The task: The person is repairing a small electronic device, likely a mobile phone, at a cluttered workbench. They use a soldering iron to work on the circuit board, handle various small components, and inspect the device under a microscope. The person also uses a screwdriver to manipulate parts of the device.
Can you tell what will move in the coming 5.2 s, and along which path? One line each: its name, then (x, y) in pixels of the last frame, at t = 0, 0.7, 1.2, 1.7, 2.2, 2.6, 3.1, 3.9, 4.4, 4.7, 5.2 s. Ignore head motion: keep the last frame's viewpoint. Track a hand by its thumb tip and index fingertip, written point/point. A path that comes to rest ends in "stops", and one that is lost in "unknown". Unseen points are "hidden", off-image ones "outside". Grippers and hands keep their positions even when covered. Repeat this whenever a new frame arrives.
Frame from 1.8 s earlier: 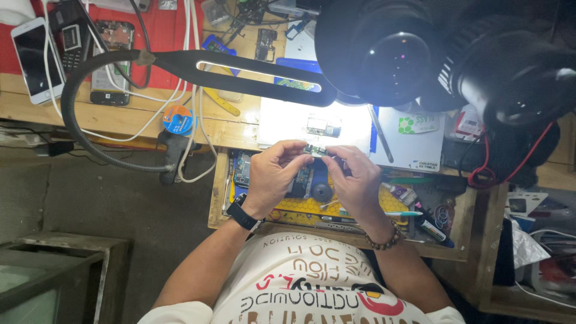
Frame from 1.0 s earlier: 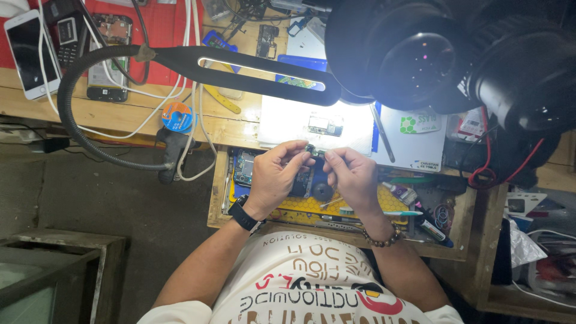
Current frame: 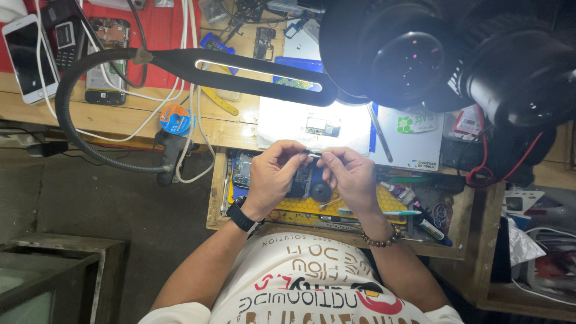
left hand: (303, 156)/(306, 149) (308, 161)/(308, 148) (306, 160)/(304, 138) (304, 152)/(304, 135) (297, 153)/(298, 141) (301, 158)/(300, 143) (299, 152)/(296, 149) (314, 127)/(310, 109) (313, 119)/(306, 105) (316, 120)/(309, 109) (325, 114)/(324, 107)
right hand: (327, 156)/(320, 154) (323, 160)/(321, 151) (322, 160)/(322, 152) (313, 151)/(313, 144) (332, 142)/(340, 122) (330, 143)/(338, 122) (335, 140)/(345, 126) (338, 129)/(347, 131) (341, 131)/(346, 132) (343, 133)/(345, 131) (345, 129)/(348, 123)

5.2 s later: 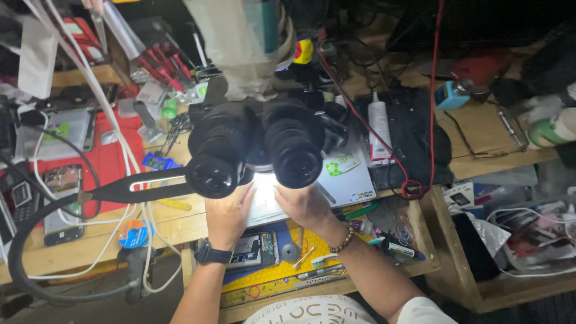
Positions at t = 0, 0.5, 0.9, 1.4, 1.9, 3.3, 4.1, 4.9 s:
left hand: (254, 188)/(252, 183) (254, 193)/(252, 184) (255, 192)/(253, 182) (256, 192)/(252, 183) (254, 189)/(251, 181) (251, 192)/(241, 177) stops
right hand: (274, 192)/(274, 187) (280, 195)/(282, 190) (280, 199)/(281, 193) (275, 198)/(274, 183) (275, 199)/(276, 189) (274, 199)/(282, 196) stops

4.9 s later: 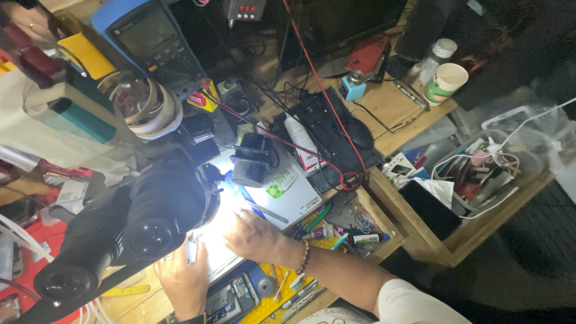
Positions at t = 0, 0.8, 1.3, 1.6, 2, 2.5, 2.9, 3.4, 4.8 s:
left hand: (201, 244)/(187, 233) (201, 242)/(184, 231) (201, 244)/(186, 232) (201, 245)/(185, 233) (205, 244)/(194, 236) (206, 244)/(195, 236) (203, 245)/(194, 235) (200, 244)/(194, 235) (208, 246)/(199, 237)

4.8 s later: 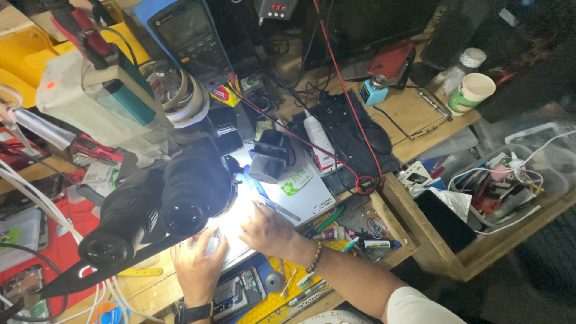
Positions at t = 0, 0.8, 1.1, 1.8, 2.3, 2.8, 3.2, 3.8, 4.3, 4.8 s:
phone motherboard with silver shields: (213, 242) (215, 242) (211, 243) (205, 241) (206, 238) (209, 238) (215, 231) (219, 231) stops
left hand: (223, 236)/(214, 227) (225, 237)/(217, 229) (222, 236)/(214, 230) (214, 244)/(195, 237) (217, 245)/(193, 233) (224, 242)/(202, 230) (229, 239)/(210, 230) stops
right hand: (239, 234)/(246, 227) (240, 233)/(246, 226) (236, 232)/(242, 226) (230, 235)/(226, 224) (228, 235)/(224, 224) (233, 229)/(231, 218) stops

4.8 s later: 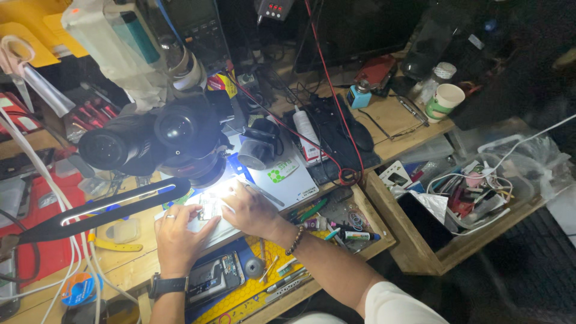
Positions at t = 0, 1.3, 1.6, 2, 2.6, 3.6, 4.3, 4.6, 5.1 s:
phone motherboard with silver shields: (207, 210) (208, 207) (207, 206) (207, 204) (205, 204) (206, 208) (194, 216) (197, 226) (196, 229)
left hand: (216, 220)/(200, 211) (216, 220)/(201, 213) (215, 218)/(202, 215) (214, 219)/(203, 214) (213, 218)/(203, 215) (214, 220)/(203, 216) (205, 227)/(188, 229) (213, 234)/(191, 233) (208, 237)/(181, 220)
right hand: (223, 208)/(222, 198) (224, 208)/(222, 200) (224, 207)/(224, 199) (223, 207)/(223, 199) (223, 208)/(223, 199) (223, 208)/(222, 201) (212, 215)/(206, 203) (210, 213)/(206, 202) (207, 211)/(204, 199)

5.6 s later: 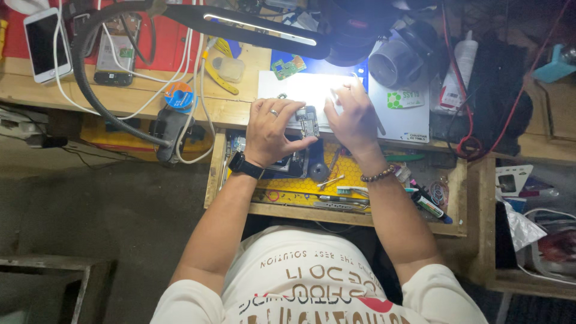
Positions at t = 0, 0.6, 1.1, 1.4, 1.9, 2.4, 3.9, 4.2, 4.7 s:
right hand: (328, 102)/(333, 95) (325, 139)/(322, 122) stops

